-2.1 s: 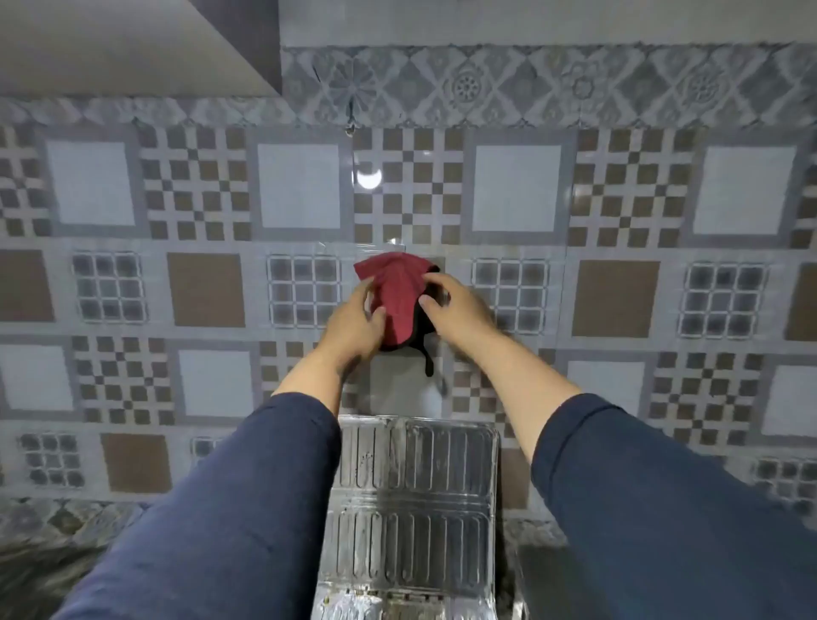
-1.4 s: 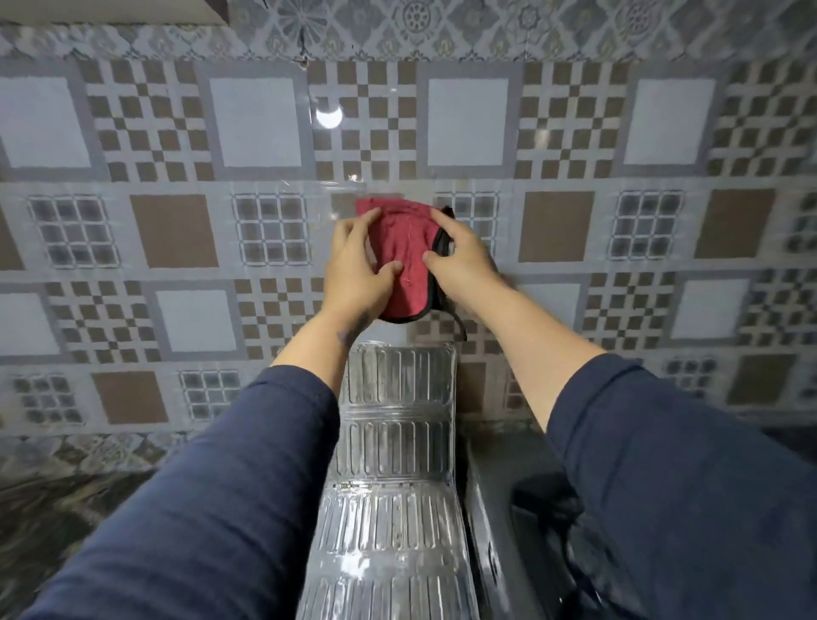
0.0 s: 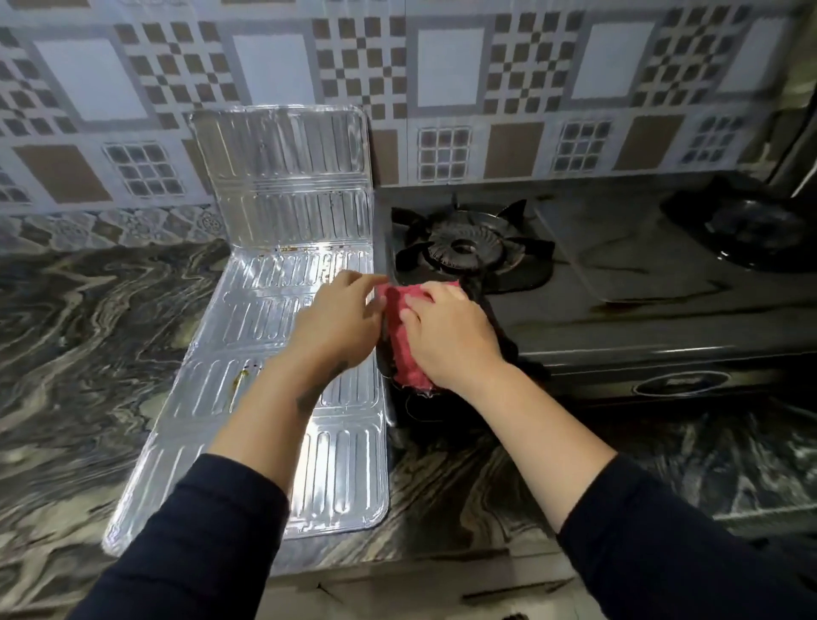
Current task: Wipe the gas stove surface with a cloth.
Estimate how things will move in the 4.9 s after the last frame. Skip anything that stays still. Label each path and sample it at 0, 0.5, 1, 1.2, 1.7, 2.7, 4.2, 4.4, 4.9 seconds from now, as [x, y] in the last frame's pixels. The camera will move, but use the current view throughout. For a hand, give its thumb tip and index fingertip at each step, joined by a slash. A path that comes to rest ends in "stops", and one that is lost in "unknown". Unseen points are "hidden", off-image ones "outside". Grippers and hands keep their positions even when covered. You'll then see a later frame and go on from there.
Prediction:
red cloth with black trim: [411, 330] [531, 336] [600, 327] [654, 306] [782, 316] outside [611, 200] [613, 187] [655, 185]
left hand: [384, 291]/[386, 273] [477, 306]/[481, 284] [568, 273]/[570, 265] [597, 276]/[593, 264] [712, 259]/[693, 233] [723, 252]/[705, 225] [582, 193]/[574, 175] [579, 192]/[571, 174] [573, 181]/[565, 166]
right hand: [411, 306]/[410, 299] [510, 323]/[521, 290] [573, 307]/[578, 279] [625, 294]/[648, 264] [769, 299]/[773, 270] outside [598, 189]/[608, 173] [602, 176]/[613, 166] [643, 168]/[678, 165]

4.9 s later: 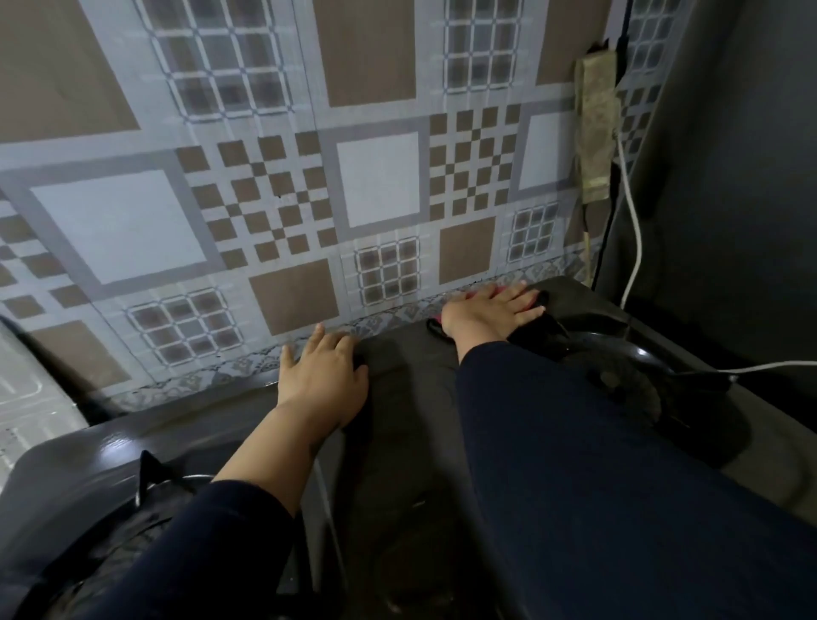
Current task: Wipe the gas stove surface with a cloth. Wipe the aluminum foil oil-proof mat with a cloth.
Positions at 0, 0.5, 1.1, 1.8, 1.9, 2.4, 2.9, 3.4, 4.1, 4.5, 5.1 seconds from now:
red cloth with black trim: [483, 313] [377, 398] [402, 612] [322, 392] [322, 400] [276, 390] [131, 433] [139, 439] [317, 434] [356, 551] outside
left hand: [365, 358]/[356, 327] [326, 433]/[302, 389] [325, 473]/[278, 425] [301, 461]/[269, 417] [257, 461]/[224, 419] [134, 494]/[67, 460] [54, 497]/outside [52, 497]/outside [63, 502]/[5, 479] [79, 537]/[62, 486] outside
right hand: [462, 298]/[501, 283] [353, 398]/[340, 368] outside/[323, 547] [296, 406]/[289, 368] [299, 409]/[295, 371] [253, 406]/[235, 378] [96, 455]/[73, 431] [142, 436]/[93, 451] [297, 443]/[270, 419] [323, 567]/[306, 506] outside

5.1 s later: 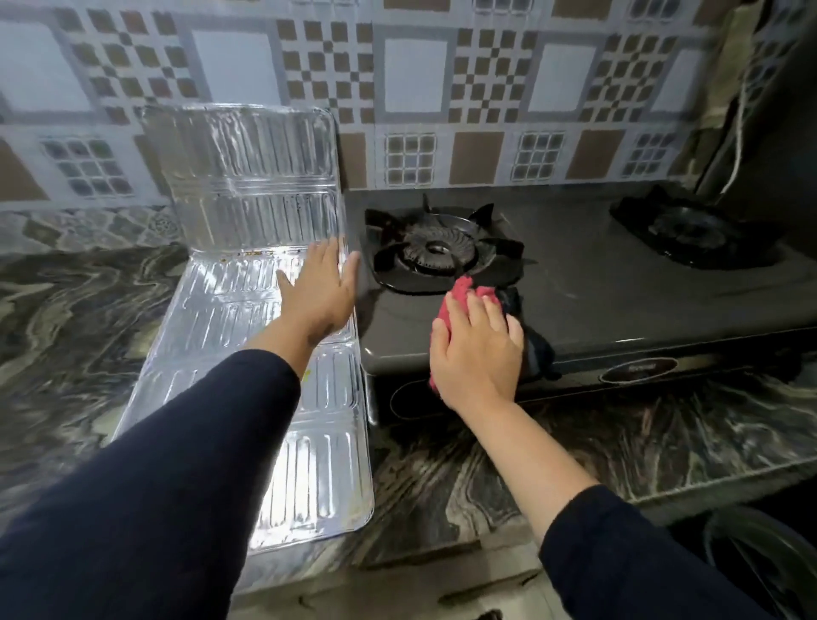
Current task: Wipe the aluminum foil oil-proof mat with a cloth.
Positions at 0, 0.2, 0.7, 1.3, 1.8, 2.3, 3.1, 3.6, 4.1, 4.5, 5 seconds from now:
red cloth with black trim: [475, 320] [400, 323] [311, 341] [255, 487] [171, 464] [142, 452] [152, 458] [204, 419] [172, 470] [251, 352] [181, 446]
aluminum foil oil-proof mat: [255, 307] [255, 307] [255, 307] [255, 307] [255, 307] [255, 307] [255, 307] [246, 303] [230, 324] [220, 333] [176, 429]
left hand: [352, 255]/[334, 237] [302, 277]/[280, 263] [209, 399]/[172, 398] [107, 549]/[32, 564] [62, 549]/outside [52, 551]/outside [52, 555]/outside [129, 454]/[81, 434] [86, 501]/[47, 480] [84, 504]/[41, 483] [68, 482]/[27, 468]
right hand: [442, 323]/[450, 300] [369, 329]/[368, 312] [313, 345]/[262, 338] [255, 533]/[208, 534] [161, 501]/[121, 496] [127, 488]/[94, 492] [143, 499]/[110, 492] [188, 453]/[165, 441] [153, 520]/[126, 502] [232, 368]/[221, 349] [151, 482]/[139, 457]

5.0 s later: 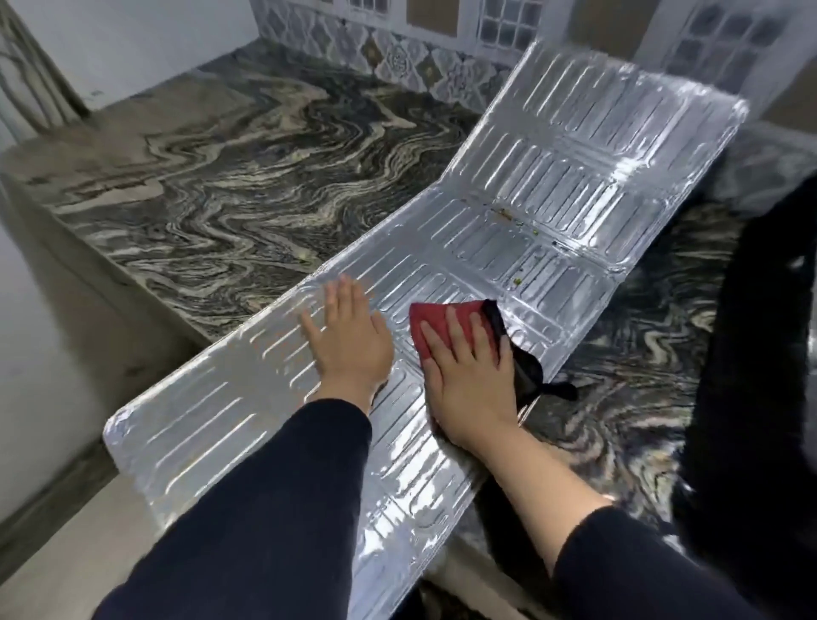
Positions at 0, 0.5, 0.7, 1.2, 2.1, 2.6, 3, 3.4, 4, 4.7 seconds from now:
red cloth with black trim: [462, 343] [501, 288] [414, 296] [404, 271] [423, 323] [421, 227] [413, 275] [507, 293] [468, 288] [540, 212]
aluminum foil oil-proof mat: [447, 313] [439, 321] [436, 320] [431, 322] [379, 376] [400, 346] [386, 357] [378, 338] [362, 358] [364, 344]
left hand: [374, 308]/[355, 277] [371, 305]/[345, 274] [369, 304]/[346, 273] [367, 305]/[345, 273] [381, 314]/[323, 252] [380, 321]/[324, 253] [381, 321]/[325, 254] [364, 305]/[322, 251] [416, 263]/[399, 231] [416, 262]/[397, 229]
right hand: [429, 359]/[425, 325] [467, 295]/[464, 266] [394, 311]/[374, 291] [383, 287]/[367, 268] [400, 321]/[386, 295] [399, 221]/[390, 205] [386, 275]/[373, 256] [481, 288]/[474, 262] [446, 280]/[434, 254] [516, 203]/[516, 186]

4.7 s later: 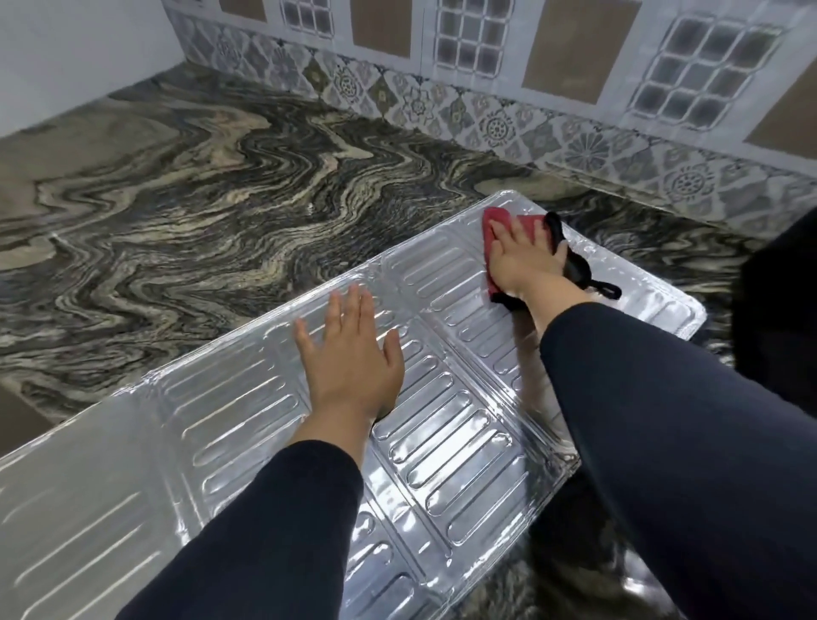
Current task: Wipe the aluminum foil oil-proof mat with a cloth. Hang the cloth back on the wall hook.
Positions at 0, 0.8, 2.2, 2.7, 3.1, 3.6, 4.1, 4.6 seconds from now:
red cloth with black trim: [523, 249] [560, 341] [564, 376] outside hidden outside outside outside
aluminum foil oil-proof mat: [332, 428] [345, 407] [371, 383] stops
left hand: [388, 326]/[362, 284] [472, 311]/[447, 269] [499, 319]/[461, 271] outside unknown
right hand: [497, 242]/[493, 220] [540, 336]/[528, 300] [563, 331]/[539, 305] outside unknown

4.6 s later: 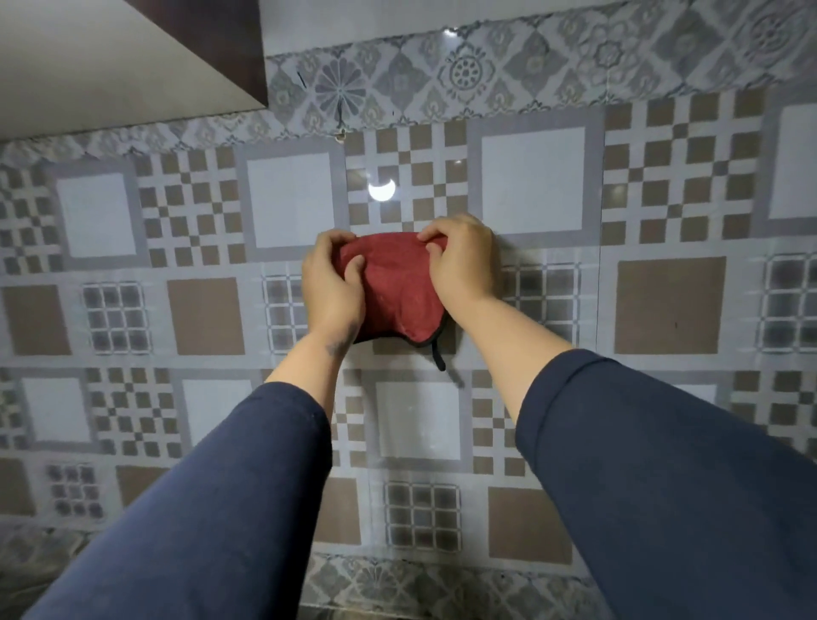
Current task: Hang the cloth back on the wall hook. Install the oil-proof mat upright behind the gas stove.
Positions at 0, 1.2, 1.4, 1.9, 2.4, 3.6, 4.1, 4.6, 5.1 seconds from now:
red cloth with black trim: [393, 289] [402, 305] stops
aluminum foil oil-proof mat: outside outside outside hidden hidden outside [468, 504] [777, 459] [711, 497]
left hand: [353, 259]/[356, 239] outside outside unknown
right hand: [439, 243]/[419, 239] outside outside outside outside [153, 394]/[45, 385] [737, 243]/[678, 238] outside outside

